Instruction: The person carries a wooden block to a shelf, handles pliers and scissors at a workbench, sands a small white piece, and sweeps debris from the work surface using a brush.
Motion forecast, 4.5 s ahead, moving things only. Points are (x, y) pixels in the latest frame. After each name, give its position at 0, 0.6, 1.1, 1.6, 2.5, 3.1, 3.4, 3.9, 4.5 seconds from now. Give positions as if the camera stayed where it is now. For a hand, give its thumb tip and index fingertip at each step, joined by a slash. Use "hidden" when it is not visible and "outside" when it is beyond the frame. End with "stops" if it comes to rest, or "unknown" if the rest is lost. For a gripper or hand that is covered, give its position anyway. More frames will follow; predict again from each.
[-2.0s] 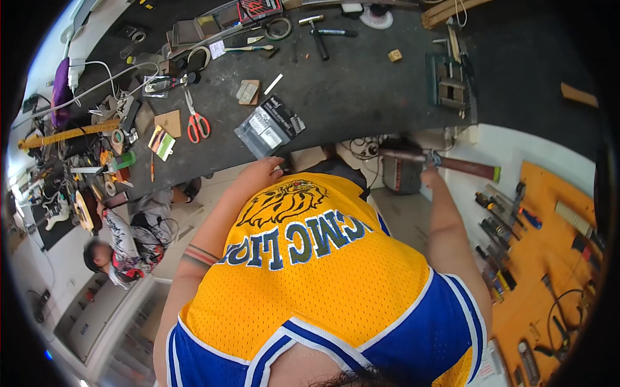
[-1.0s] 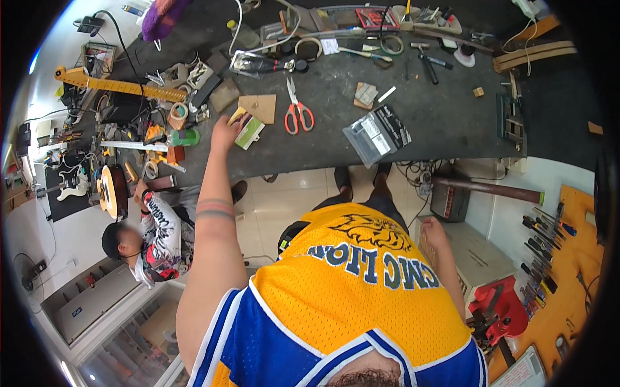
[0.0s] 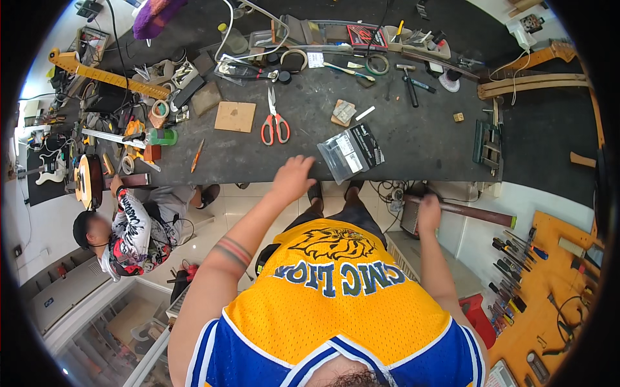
black printed packet: (367, 144) (365, 138) (332, 155) (314, 170) (107, 93) (93, 56) hidden hidden hidden
clear plastic bag with white label: (343, 157) (354, 154) (332, 167) (315, 160) (324, 131) stops
wooden block: (342, 113) (342, 113) (343, 115) (372, 112) (339, 183) (323, 222) (322, 224) (365, 258) (404, 335)
left hand: (313, 181)/(311, 155) (345, 169)/(334, 137) (324, 175)/(323, 164) (302, 159)/(293, 148) (123, 94)/(127, 94) (97, 52)/(92, 56) (100, 46)/(99, 46) (142, 64)/(139, 58) (379, 281)/(384, 277)
right hand: (426, 197)/(427, 196) (370, 143)/(379, 134) (346, 122)/(341, 96) (369, 114)/(378, 106) (342, 166)/(340, 172) (326, 213)/(335, 210) (328, 220)/(337, 212) (359, 263)/(379, 250) (403, 333)/(409, 329)

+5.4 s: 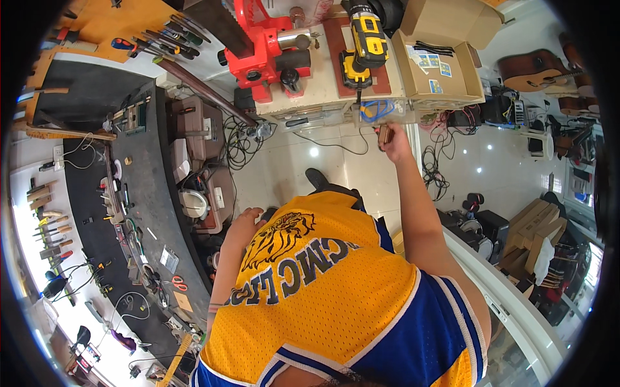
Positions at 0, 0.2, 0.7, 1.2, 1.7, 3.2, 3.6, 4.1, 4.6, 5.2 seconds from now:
wooden block: (385, 135) (394, 138) (386, 143) (379, 147) (390, 120) (416, 106) hidden hidden hidden hidden
left hand: (264, 220)/(261, 210) (266, 215)/(263, 205) (271, 210)/(267, 201) (272, 216)/(268, 207) (273, 218)/(269, 210) (281, 218)/(278, 211) (277, 217)/(274, 211) (270, 220)/(268, 215) (266, 223)/(263, 219) (254, 244)/(251, 240)
right hand: (389, 120)/(384, 122) (391, 131)/(394, 126) (377, 112)/(379, 97) (379, 126)/(376, 128) (385, 100)/(381, 100) (415, 121)/(410, 113) (412, 131)/(407, 117) (410, 126)/(407, 119) (405, 133)/(403, 133) (368, 132)/(365, 130)

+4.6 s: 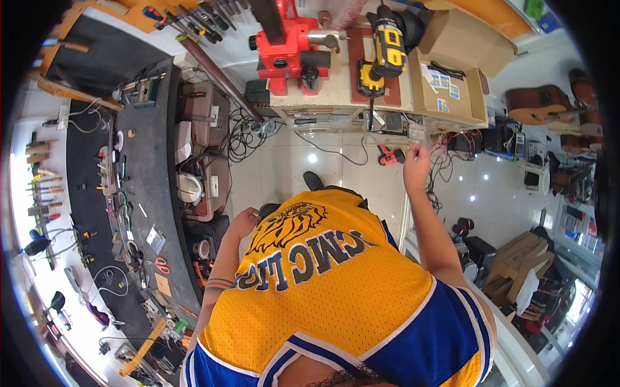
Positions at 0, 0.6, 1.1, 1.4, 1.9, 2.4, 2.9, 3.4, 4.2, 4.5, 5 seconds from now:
clear plastic bag with white label: (155, 239) (155, 239) (156, 236) (166, 232) (177, 214) (142, 146) stops
black and red end-cutting pliers: hidden (150, 271) (150, 271) (150, 271) (150, 271) (149, 267) (149, 272) (145, 263) (67, 120) hidden hidden
left hand: (260, 217)/(257, 212) (245, 236)/(243, 231) (171, 248)/(158, 238) (170, 242)/(158, 225) (166, 240)/(161, 235) (149, 271)/(146, 269) (150, 274)/(148, 273) (143, 265)/(137, 261) (73, 145)/(68, 130) unknown
right hand: (409, 146)/(407, 146) (372, 141)/(370, 139) (260, 167)/(261, 165) (222, 202)/(221, 196) (176, 205)/(175, 196) (239, 169)/(238, 163) (266, 195)/(268, 191) (163, 228)/(143, 218) (77, 126)/(78, 115) unknown

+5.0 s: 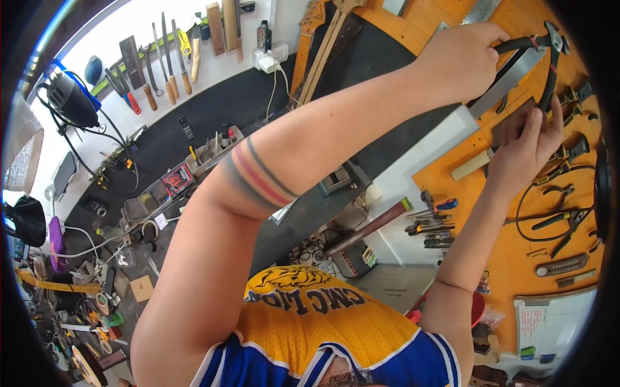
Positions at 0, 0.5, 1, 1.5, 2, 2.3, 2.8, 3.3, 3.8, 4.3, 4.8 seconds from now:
black and red end-cutting pliers: (542, 52) (529, 58) (529, 61) hidden hidden hidden hidden hidden hidden hidden hidden
teal and white toothbrush: (184, 216) (184, 216) (184, 216) (184, 216) (184, 216) (184, 216) (180, 217) (188, 172) (180, 166) (173, 161) (173, 161)
left hand: (491, 50)/(498, 38) (455, 106)/(464, 75) (242, 261)/(243, 252) (211, 295)/(209, 286) (187, 299)/(179, 290) (186, 293)/(178, 284) (183, 294)/(170, 289) stops
right hand: (536, 106)/(548, 96) (524, 101)/(535, 94) (508, 103)/(526, 103) (485, 112)/(519, 118) (286, 263)/(287, 255) (227, 245)/(222, 237) (192, 216)/(190, 209) (199, 162)/(195, 158) (185, 161)/(177, 160) (195, 220)/(191, 213) (197, 206)/(195, 201)

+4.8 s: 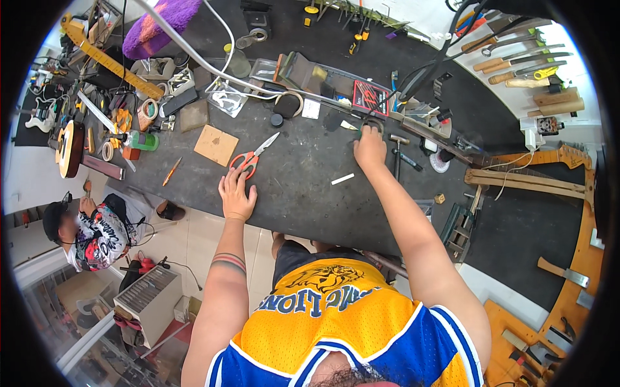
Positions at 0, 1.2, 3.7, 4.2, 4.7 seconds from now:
thin green tape roll: (373, 127) (469, 266) hidden hidden hidden
right hand: (360, 135)/(363, 129) (485, 252)/(481, 257) unknown

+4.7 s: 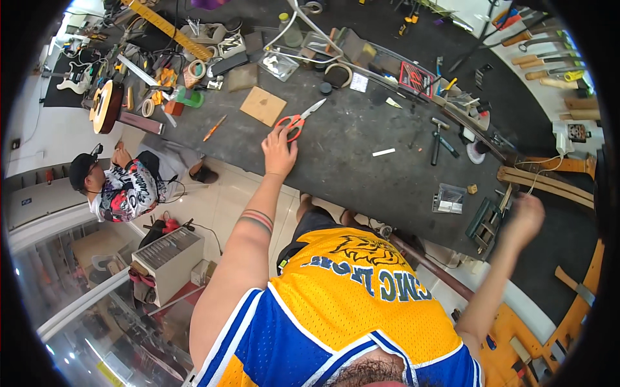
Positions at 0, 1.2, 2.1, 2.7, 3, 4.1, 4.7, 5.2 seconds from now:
orange-handled scissors: (297, 121) (412, 157) (452, 58) (445, 45) (436, 45) (395, 96) outside outside
left hand: (300, 138)/(293, 124) (385, 189)/(397, 161) (299, 205)/(300, 194) (288, 210)/(289, 201) (286, 214)/(286, 207) (280, 212)/(279, 208) (262, 206)/(262, 203) (259, 198)/(258, 197)
right hand: (527, 210)/(529, 204) (407, 161)/(405, 155) (449, 57)/(447, 54) (443, 47)/(444, 44) (434, 44)/(437, 43) (401, 99)/(399, 90) outside (444, 0)/(479, 7)

